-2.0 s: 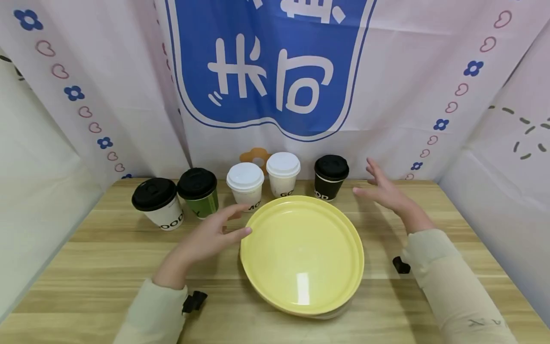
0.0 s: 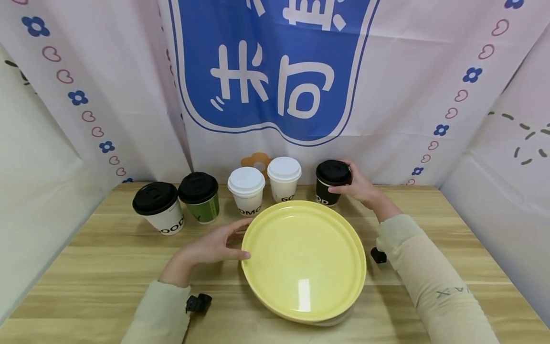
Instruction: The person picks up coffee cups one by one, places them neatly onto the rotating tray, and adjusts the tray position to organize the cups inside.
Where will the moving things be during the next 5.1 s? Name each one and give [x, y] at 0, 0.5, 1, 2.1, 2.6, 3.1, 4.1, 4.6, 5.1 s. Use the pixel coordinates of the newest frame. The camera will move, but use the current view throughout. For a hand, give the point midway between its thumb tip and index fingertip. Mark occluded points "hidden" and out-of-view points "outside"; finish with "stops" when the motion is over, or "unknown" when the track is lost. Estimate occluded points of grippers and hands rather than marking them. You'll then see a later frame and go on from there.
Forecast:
black paper coffee cup with black lid: [332, 182] [340, 182] [354, 179] [361, 202] [344, 215] [328, 228] [310, 253] [306, 263] [305, 265]
right hand: [327, 175] [335, 174] [350, 172] [357, 197] [340, 209] [325, 221] [305, 246] [301, 256] [299, 259]

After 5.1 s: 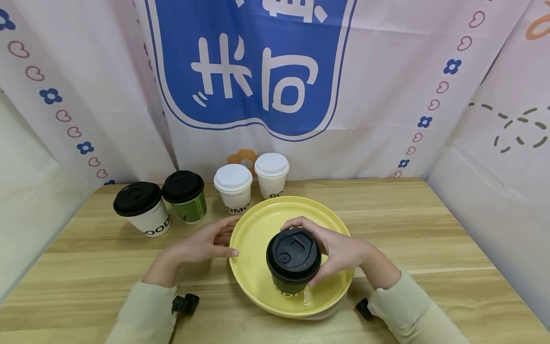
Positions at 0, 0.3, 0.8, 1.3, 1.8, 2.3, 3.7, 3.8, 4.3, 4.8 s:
right hand: [287, 255] [286, 258] [288, 259] [292, 260] [306, 238] [317, 193] [270, 163] [269, 164] [265, 168] [264, 169]

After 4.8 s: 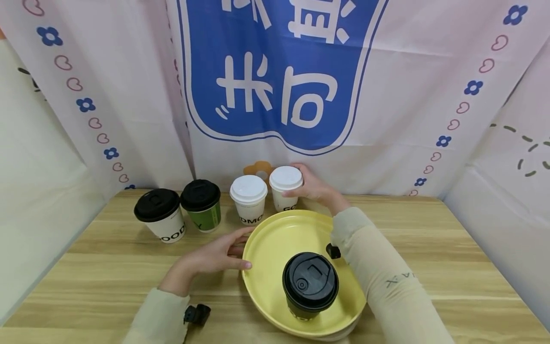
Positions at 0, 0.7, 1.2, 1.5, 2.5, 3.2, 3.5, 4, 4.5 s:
white paper coffee cup with white lid: [285, 187] [294, 183] [311, 176] [324, 174] [355, 183] [371, 200] [375, 204] [381, 206] [381, 209]
right hand: [279, 180] [288, 173] [304, 167] [317, 164] [349, 175] [366, 191] [371, 194] [377, 197] [375, 199]

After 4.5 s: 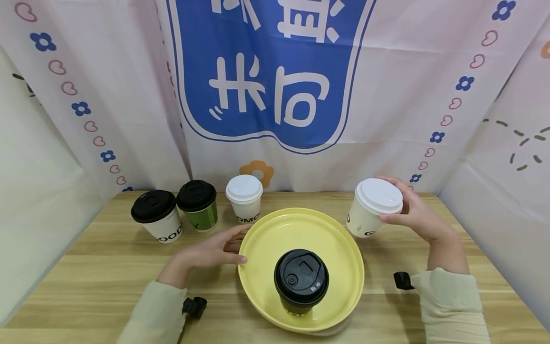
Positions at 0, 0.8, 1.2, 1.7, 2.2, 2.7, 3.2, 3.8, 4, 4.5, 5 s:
left hand: [245, 239] [246, 236] [248, 235] [249, 233] [249, 231] [237, 235] [231, 251] [234, 252] [235, 251] [236, 247] [238, 243]

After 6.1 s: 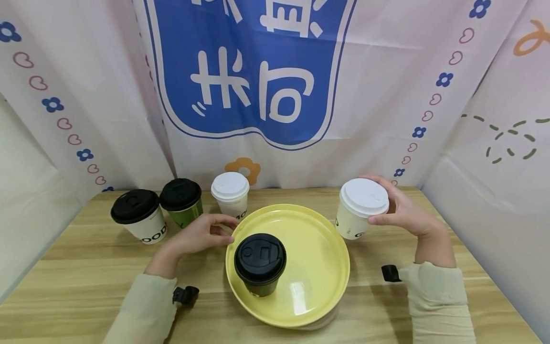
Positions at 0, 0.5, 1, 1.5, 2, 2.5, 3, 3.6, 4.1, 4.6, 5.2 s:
white paper coffee cup with white lid: [360, 207] [358, 207] [351, 210] [340, 218] [327, 234] [318, 257] [309, 268] [306, 275] [306, 274] [307, 269] [308, 275]
right hand: [355, 199] [352, 199] [347, 202] [336, 212] [321, 228] [312, 250] [302, 262] [299, 269] [299, 268] [301, 264] [300, 268]

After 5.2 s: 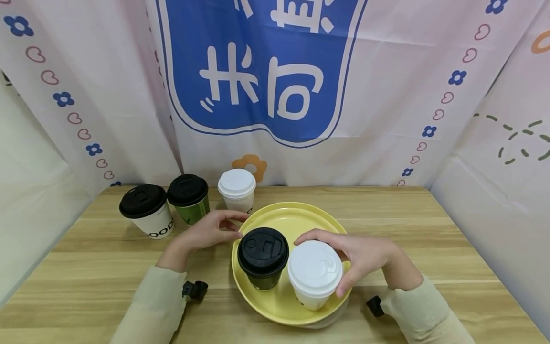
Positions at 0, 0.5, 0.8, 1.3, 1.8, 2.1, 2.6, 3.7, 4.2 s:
left hand: [239, 226] [240, 226] [239, 226] [240, 225] [240, 225] [240, 225] [227, 198] [227, 177] [227, 181]
right hand: [307, 267] [314, 262] [322, 244] [339, 214] [334, 222] [331, 231] stops

